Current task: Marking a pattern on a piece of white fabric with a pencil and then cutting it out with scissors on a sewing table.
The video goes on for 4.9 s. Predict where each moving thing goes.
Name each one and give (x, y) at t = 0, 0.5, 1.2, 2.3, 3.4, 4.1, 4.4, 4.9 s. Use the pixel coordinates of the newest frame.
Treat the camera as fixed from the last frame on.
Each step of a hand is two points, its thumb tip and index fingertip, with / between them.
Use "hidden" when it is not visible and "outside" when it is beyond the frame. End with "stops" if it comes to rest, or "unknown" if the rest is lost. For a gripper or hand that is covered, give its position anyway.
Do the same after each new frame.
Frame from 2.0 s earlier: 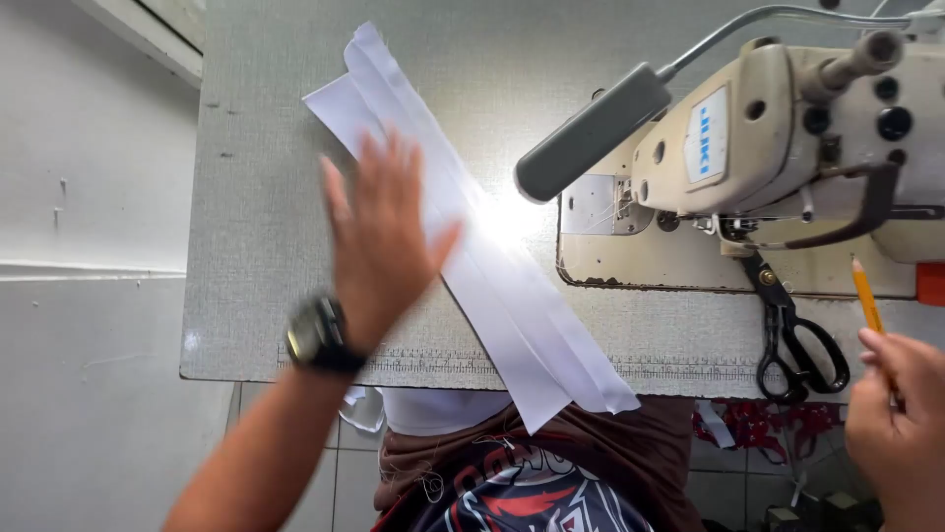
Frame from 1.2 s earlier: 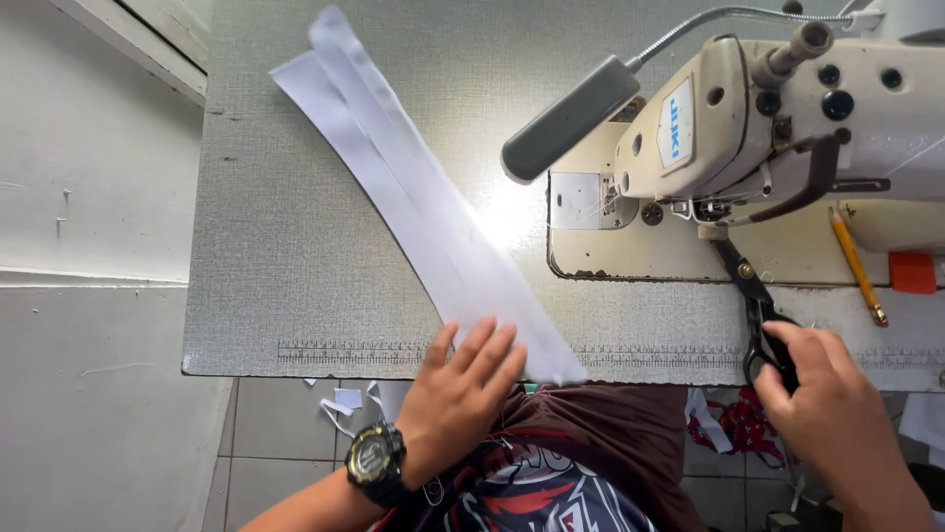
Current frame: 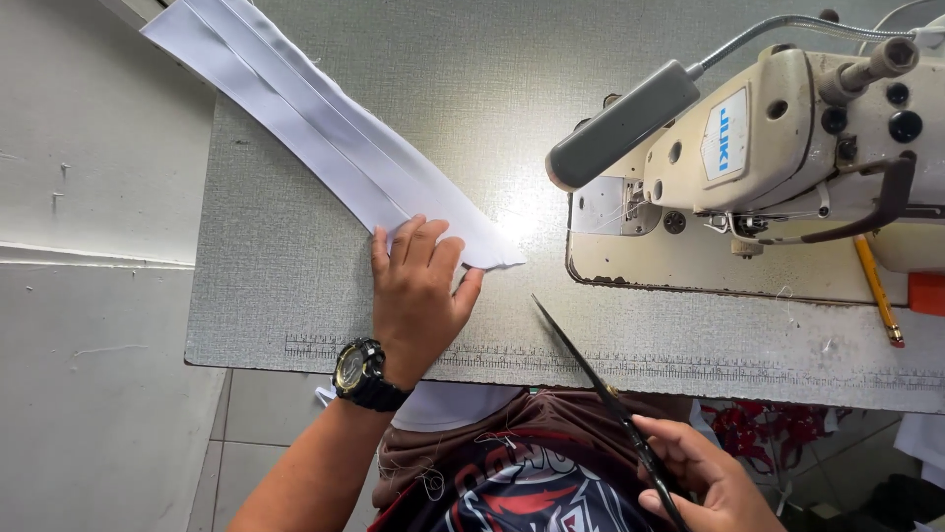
black tailor's scissors: (616, 408) (597, 413) (571, 398) (577, 409) (580, 408) (566, 406) (567, 408) (573, 413)
white fabric collar piece: (337, 140) (357, 164) (367, 188) (375, 192) (403, 188) (410, 201) stops
left hand: (475, 269)/(460, 252) (477, 295)/(461, 276) (487, 308)/(464, 286) (489, 335)/(469, 311) (486, 330)/(478, 337) (489, 336)/(483, 341) (490, 332)/(483, 341) (493, 340)/(488, 347)
right hand: (643, 489)/(635, 419) (617, 475)/(605, 417) (586, 469)/(581, 406) (597, 474)/(586, 413) (607, 484)/(595, 421) (580, 475)/(573, 410) (579, 480)/(574, 414) (585, 487)/(582, 423)

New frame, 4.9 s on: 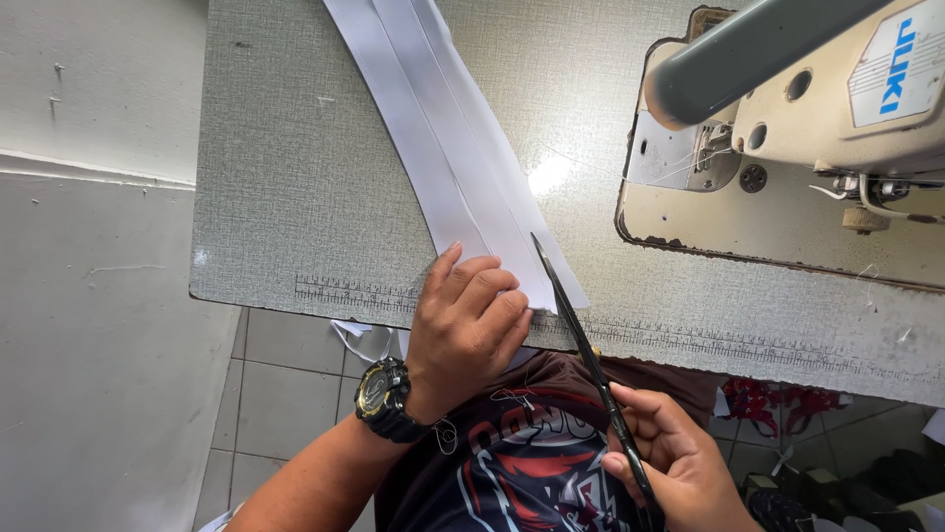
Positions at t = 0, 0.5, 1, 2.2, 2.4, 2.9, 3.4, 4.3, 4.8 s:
black tailor's scissors: (600, 380) (596, 374) (590, 368) (582, 338) (594, 344) (585, 364) (584, 360) (572, 343) (573, 344)
white fabric collar piece: (446, 130) (459, 161) (469, 183) (477, 192) (482, 198) (490, 261) (493, 263) (507, 286) (505, 301)
left hand: (526, 301)/(519, 308) (539, 337)/(528, 343) (544, 368)/(532, 372) (526, 417)/(528, 300) (474, 314)/(527, 293) (505, 384)/(526, 342) (509, 396)/(530, 354) (515, 379)/(533, 331) (513, 397)/(533, 350)
right hand: (606, 458)/(609, 391) (601, 449)/(604, 385) (594, 442)/(596, 375) (594, 416)/(593, 350) (618, 421)/(608, 356) (601, 430)/(595, 363) (589, 425)/(592, 365) (579, 405)/(581, 349) (580, 413)/(582, 356)

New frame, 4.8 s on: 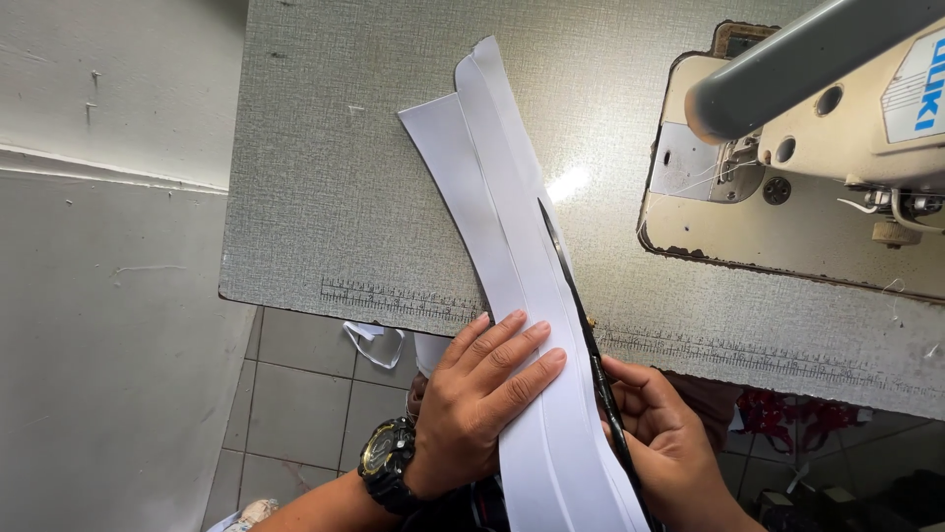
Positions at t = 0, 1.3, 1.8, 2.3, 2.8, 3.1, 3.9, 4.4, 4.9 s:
black tailor's scissors: (594, 352) (575, 275) (578, 250) (576, 221) (597, 235) (663, 349) (891, 295) stops
white fabric collar piece: (532, 307) (539, 327) (535, 324) (530, 327) (476, 279) (406, 156) (255, 169) (386, 281) (526, 341)
left hand: (538, 402)/(559, 357) (526, 442)/(544, 402) (513, 433)/(536, 400) (510, 438)/(533, 396) (442, 351)/(489, 306) (393, 226)/(426, 169) (272, 203)/(267, 191) (406, 303)/(381, 258) (514, 343)/(524, 311)
right hand: (599, 422)/(602, 364) (582, 350)/(588, 292) (580, 320)/(587, 267) (576, 287)/(585, 235) (604, 312)/(606, 245) (686, 425)/(670, 356) (744, 329)/(753, 283) (548, 406)/(554, 299) (619, 434)/(627, 362)

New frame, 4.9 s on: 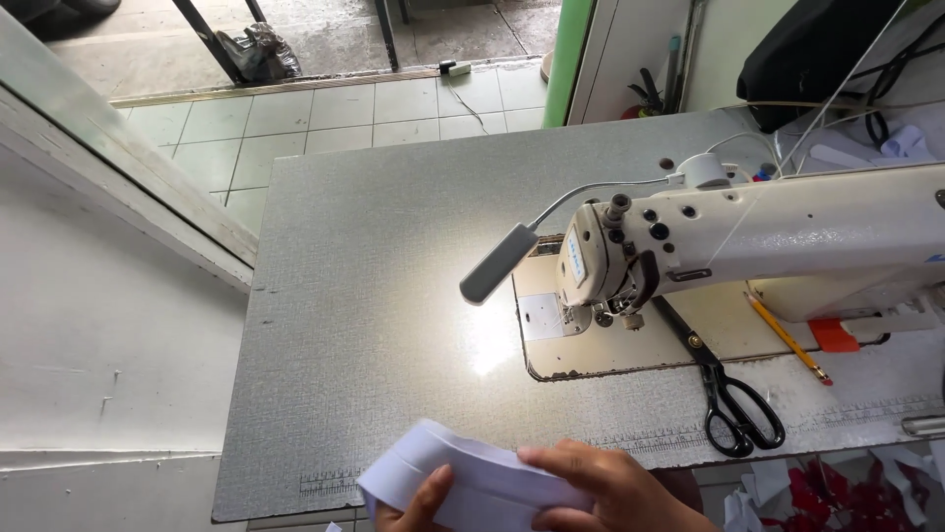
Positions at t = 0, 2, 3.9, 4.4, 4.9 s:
white fabric collar piece: (465, 476) (465, 511) outside outside hidden
left hand: (447, 472)/(455, 449) (494, 493)/(546, 440) unknown
right hand: (543, 524)/(524, 456) outside unknown

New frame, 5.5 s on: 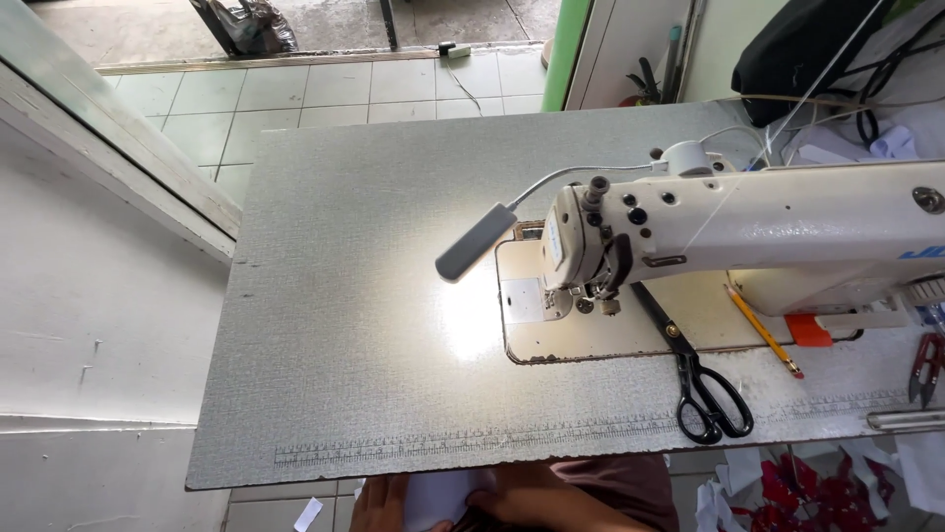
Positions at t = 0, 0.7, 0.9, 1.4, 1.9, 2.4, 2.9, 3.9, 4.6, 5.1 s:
black tailor's scissors: (685, 352) (685, 352) (685, 352) (685, 352) (685, 352) (685, 352) (685, 352) (699, 372) (558, 472) (564, 479)
wide white fabric with pattern outlines: (443, 498) outside (501, 493) (454, 363) (449, 370) (478, 390) (442, 327) (393, 318) stops
left hand: (450, 524)/(403, 458) outside/(489, 528) (430, 522)/(426, 515) (311, 314)/(300, 282) (408, 410)/(395, 353) (330, 352)/(329, 353) (427, 323)/(385, 278) (416, 294)/(374, 240) stops
right hand: (481, 517)/(480, 463) outside (571, 499)/(576, 485) (586, 381)/(588, 356) (570, 422)/(567, 408) (615, 351)/(612, 355) (600, 365)/(594, 346) (708, 433)/(714, 376) outside/(574, 479) outside/(580, 487)

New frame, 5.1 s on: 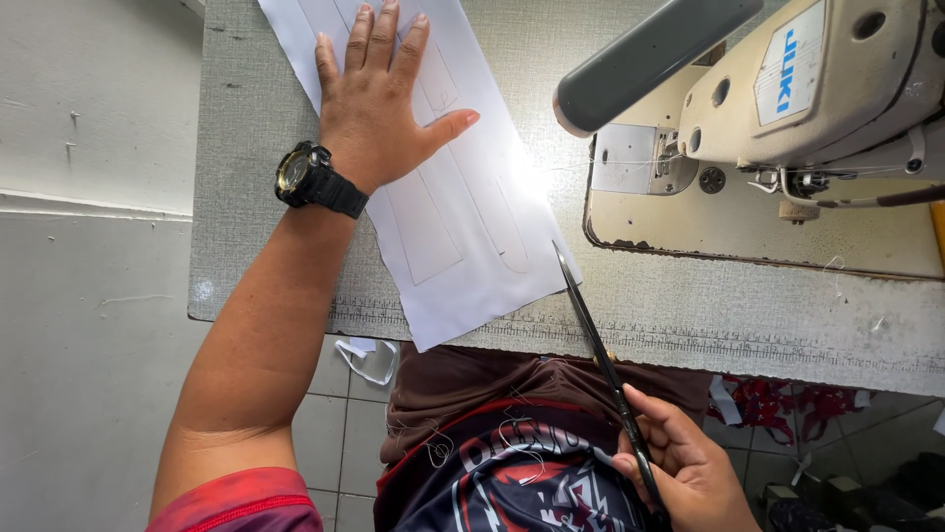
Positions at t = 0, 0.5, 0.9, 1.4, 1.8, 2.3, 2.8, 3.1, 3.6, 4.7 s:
black tailor's scissors: (611, 378) (604, 372) (606, 370) (608, 372) (605, 375) (603, 371) (595, 358) (584, 339) (569, 312) (542, 246)
wide white fabric with pattern outlines: (436, 155) (441, 166) (446, 169) (450, 198) (460, 206) (457, 208) (456, 214) (456, 226) stops
left hand: (475, 116)/(422, 20) (490, 152)/(440, 53) (506, 187)/(455, 88) (519, 220)/(478, 133) (533, 259)/(498, 176) (534, 264)/(500, 183) (538, 287)/(506, 207) (540, 299)/(508, 219) stops
right hand: (618, 458)/(625, 387) (609, 448)/(616, 377) (608, 447)/(618, 375) (612, 452)/(621, 379) (608, 452)/(619, 380) (606, 447)/(617, 377) (597, 429)/(609, 363) (591, 411)/(596, 347) (579, 381)/(586, 319) (544, 308)/(559, 251)

